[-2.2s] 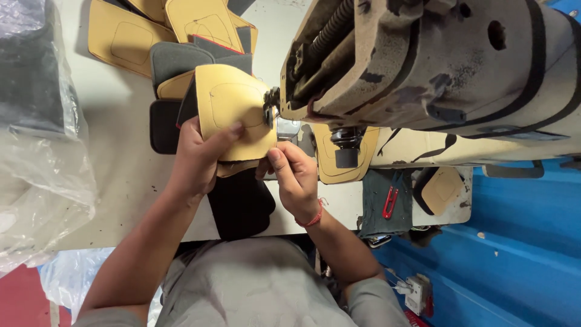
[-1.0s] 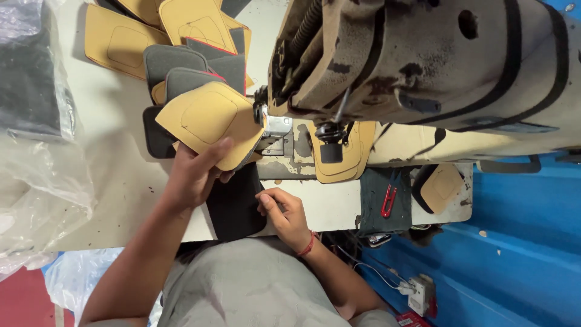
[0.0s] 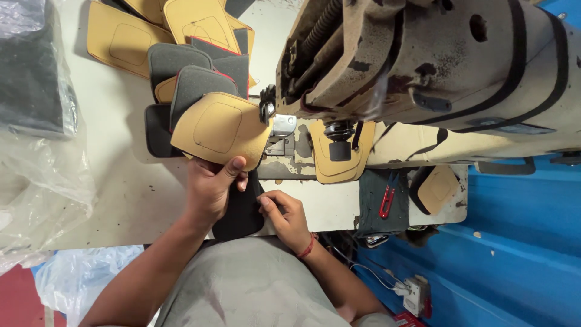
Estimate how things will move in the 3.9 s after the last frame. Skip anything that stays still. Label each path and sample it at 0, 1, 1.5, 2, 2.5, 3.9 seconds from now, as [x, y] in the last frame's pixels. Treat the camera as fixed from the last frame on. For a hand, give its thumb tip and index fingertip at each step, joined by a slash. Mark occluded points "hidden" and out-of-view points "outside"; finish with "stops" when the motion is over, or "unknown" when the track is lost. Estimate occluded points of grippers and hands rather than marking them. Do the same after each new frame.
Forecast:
tan pad with dark backing: [221, 130] [222, 134] [221, 132] [225, 138] [223, 125] [231, 150]
left hand: [242, 160]/[240, 152] [232, 168]/[239, 160] [236, 164]/[237, 156] [244, 171]/[239, 168] [244, 153]/[244, 148] [224, 159]/[205, 135]
right hand: [263, 200]/[259, 202] [268, 167]/[255, 163] [261, 168]/[258, 168] [260, 177]/[257, 173] [267, 154]/[261, 157] [260, 191]/[251, 195]

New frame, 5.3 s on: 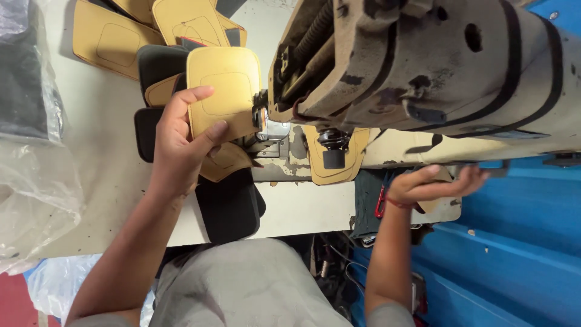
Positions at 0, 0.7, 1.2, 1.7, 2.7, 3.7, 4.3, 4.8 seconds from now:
black fabric piece: [228, 207] [228, 207] [239, 209] [266, 229] [236, 178] hidden hidden hidden
tan stitched panel: [336, 154] [336, 154] [319, 153] [310, 152] [263, 202] [239, 195] [227, 183] [225, 178]
left hand: [224, 127]/[212, 97] [208, 169]/[193, 158] [225, 207]/[217, 183] [255, 226]/[254, 216] [236, 188]/[240, 169] [223, 190]/[232, 171] [212, 172]/[222, 156] [210, 161]/[221, 146]
right hand: [440, 167]/[468, 162] [409, 171]/[426, 164] [326, 164]/[344, 144] [326, 158]/[337, 144] [294, 203]/[294, 197] [265, 209]/[272, 197] [264, 180]/[260, 187] [261, 173]/[261, 184]

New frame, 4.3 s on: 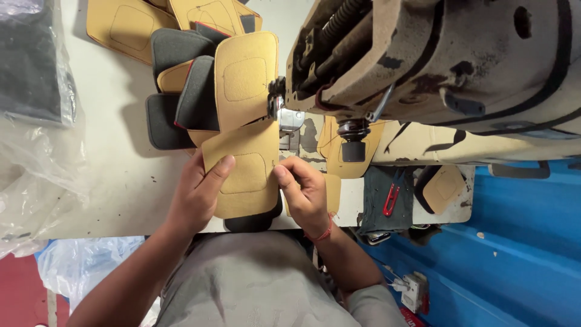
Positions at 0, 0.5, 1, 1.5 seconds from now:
tan stitched panel: [243, 171] [241, 165] [244, 162] [247, 156]
left hand: [228, 159]/[237, 143] [227, 147]/[238, 133] [227, 143]/[240, 128] [227, 139]/[237, 122]
right hand: [279, 169]/[275, 177] [277, 162]/[275, 174] [466, 170]/[492, 162] [291, 195]/[293, 179]

